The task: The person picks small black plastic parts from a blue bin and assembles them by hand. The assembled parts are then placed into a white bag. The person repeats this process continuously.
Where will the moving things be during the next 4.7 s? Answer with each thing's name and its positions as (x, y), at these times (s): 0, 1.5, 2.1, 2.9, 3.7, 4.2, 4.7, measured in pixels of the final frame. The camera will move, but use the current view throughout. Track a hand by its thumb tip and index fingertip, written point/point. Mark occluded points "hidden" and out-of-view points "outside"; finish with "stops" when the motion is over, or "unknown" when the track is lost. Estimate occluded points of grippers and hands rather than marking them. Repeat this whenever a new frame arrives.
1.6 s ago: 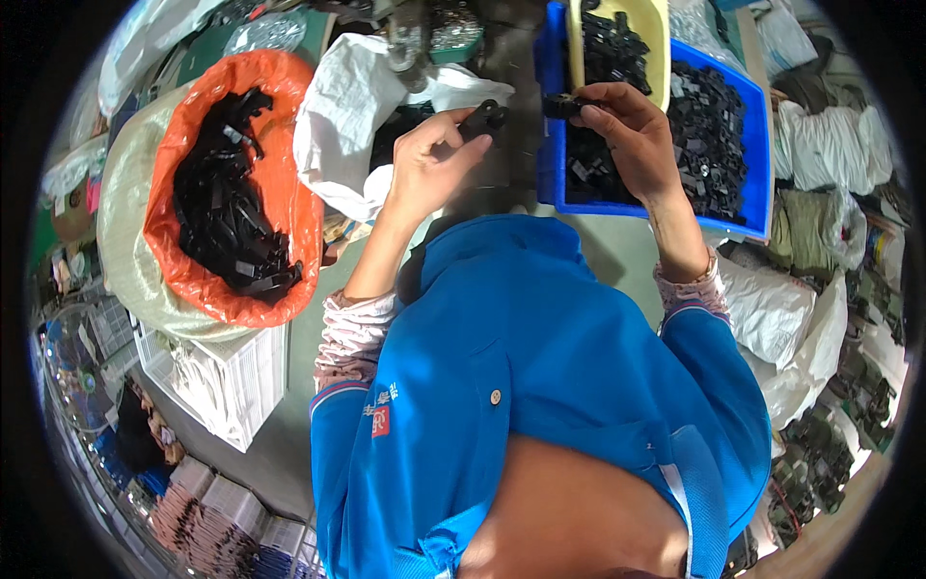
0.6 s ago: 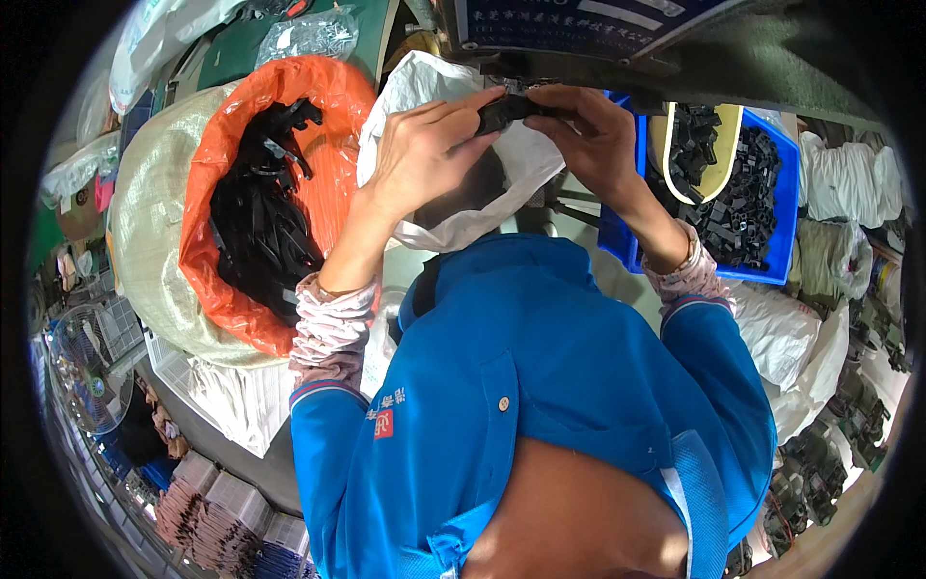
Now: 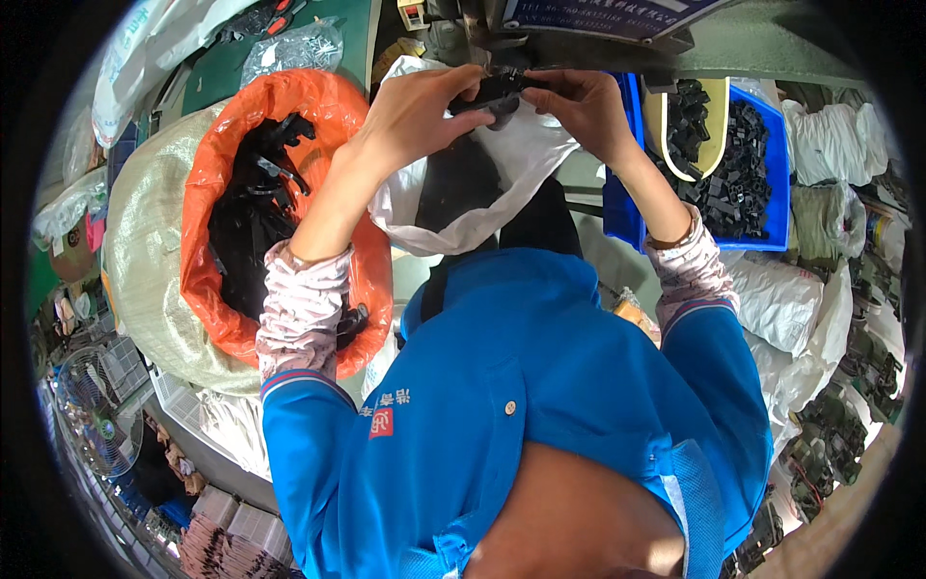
curved black plastic strap: hidden (271, 142) (338, 193) (630, 236) (638, 192) (638, 192) (613, 203)
small black plastic clip: hidden hidden hidden hidden hidden (697, 183) (648, 176)
left hand: (483, 111)/(484, 78) (289, 154)/(267, 152) (305, 195)/(295, 160) (658, 211)/(655, 201) (648, 166)/(644, 146) (662, 202)/(665, 177) (644, 199)/(639, 168)
right hand: (530, 91)/(523, 79) (539, 69)/(535, 49) (508, 75)/(504, 79) (701, 198)/(702, 182) (734, 199)/(733, 187) (705, 189)/(698, 179) (655, 179)/(645, 159)

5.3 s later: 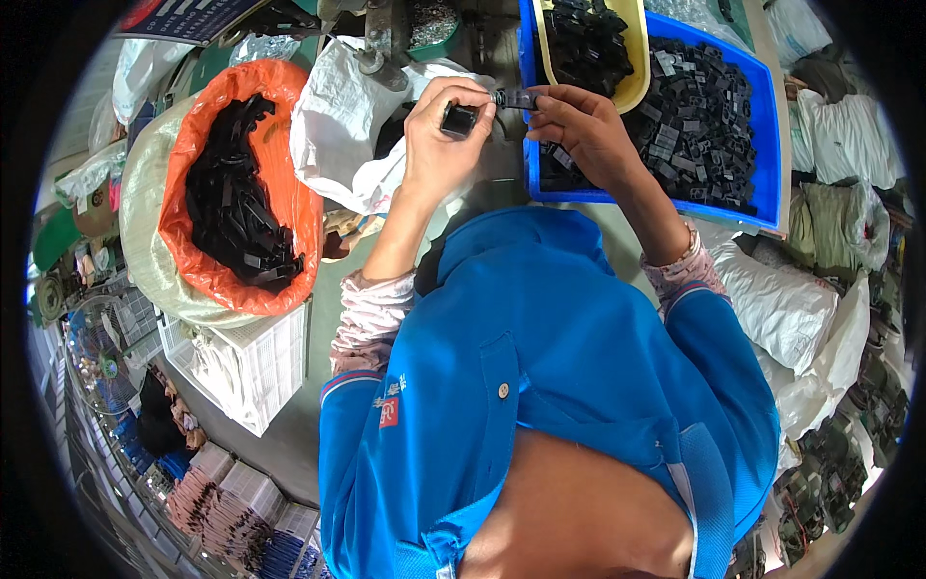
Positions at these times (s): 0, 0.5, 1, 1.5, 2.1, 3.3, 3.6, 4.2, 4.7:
curved black plastic strap: (460, 119) (435, 109) (455, 176) (468, 186) (474, 188) (471, 122) (431, 116) (373, 95) (359, 59)
small black plastic clip: (521, 98) (503, 97) (521, 88) (519, 110) (516, 125) (578, 98) (476, 87) (413, 73) (410, 39)
left hand: (490, 106)/(486, 103) (476, 103)/(475, 100) (477, 147)/(488, 123) (493, 160)/(503, 136) (498, 160)/(505, 145) (476, 146)/(459, 137) (436, 141)/(411, 139) (368, 120)/(369, 92) (357, 77)/(356, 49)
right hand: (543, 98)/(527, 89) (526, 96)/(513, 85) (550, 75)/(534, 74) (534, 101)/(523, 97) (526, 120)/(520, 115) (598, 110)/(593, 88) (495, 94)/(487, 77) (405, 85)/(392, 70) (397, 49)/(394, 33)

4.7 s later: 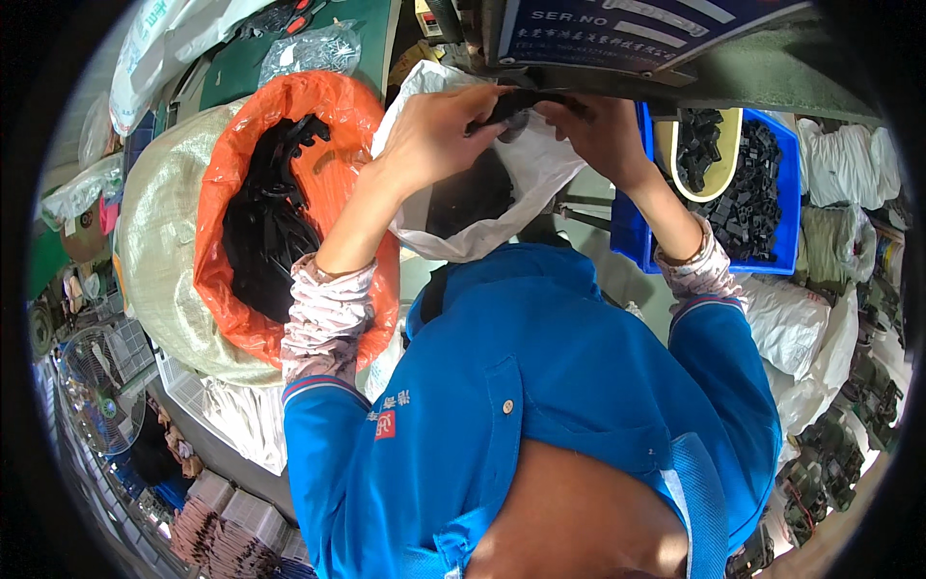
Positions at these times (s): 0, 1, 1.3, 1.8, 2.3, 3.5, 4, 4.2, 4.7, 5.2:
curved black plastic strap: (501, 109) (470, 110) hidden hidden hidden hidden hidden hidden hidden hidden
small black plastic clip: (557, 100) (535, 88) hidden hidden hidden hidden hidden hidden hidden hidden
white woven bag: (470, 177) (470, 177) (470, 177) (465, 163) (472, 166) (530, 183) stops
left hand: (495, 129)/(499, 95) (472, 128)/(469, 105) (462, 199)/(453, 141) (507, 243)/(503, 211) (399, 141)/(379, 113) (509, 177)/(513, 157) (726, 198)/(728, 174) (763, 126)/(761, 107) (715, 173)/(697, 166) (740, 186)/(742, 157)
right hand: (542, 107)/(538, 86) (545, 87)/(542, 77) (550, 63)/(545, 48) (540, 80)/(536, 82) (536, 88)/(522, 84) (757, 177)/(758, 172) (744, 117)/(742, 127) (724, 136)/(724, 126) (695, 203)/(709, 182) (742, 154)/(753, 145)

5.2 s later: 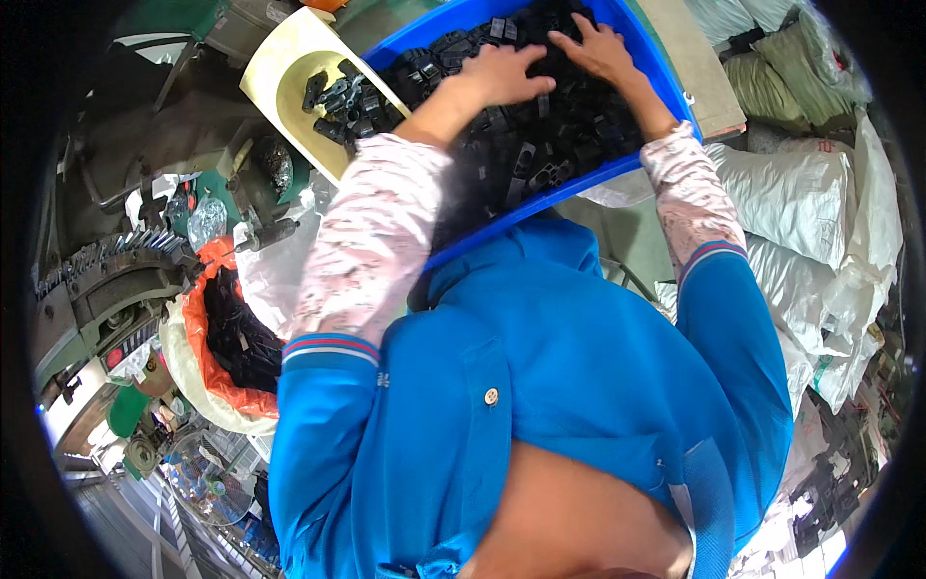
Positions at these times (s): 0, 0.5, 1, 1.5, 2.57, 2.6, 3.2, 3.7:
clear bag of metal springs: hidden hidden hidden hidden outside outside (601, 126) (588, 153)
left hand: (548, 84)/(540, 46) (528, 172)/(518, 147) (452, 223)/(439, 198) (503, 203)/(494, 158) (448, 154)/(450, 130) (444, 144)/(446, 119) (601, 97)/(565, 37) (564, 138)/(577, 115)
right hand: (563, 36)/(576, 14) (529, 78)/(544, 50) (444, 189)/(430, 148) (551, 108)/(567, 87) outside outside (517, 22)/(519, 37) (623, 139)/(605, 110)

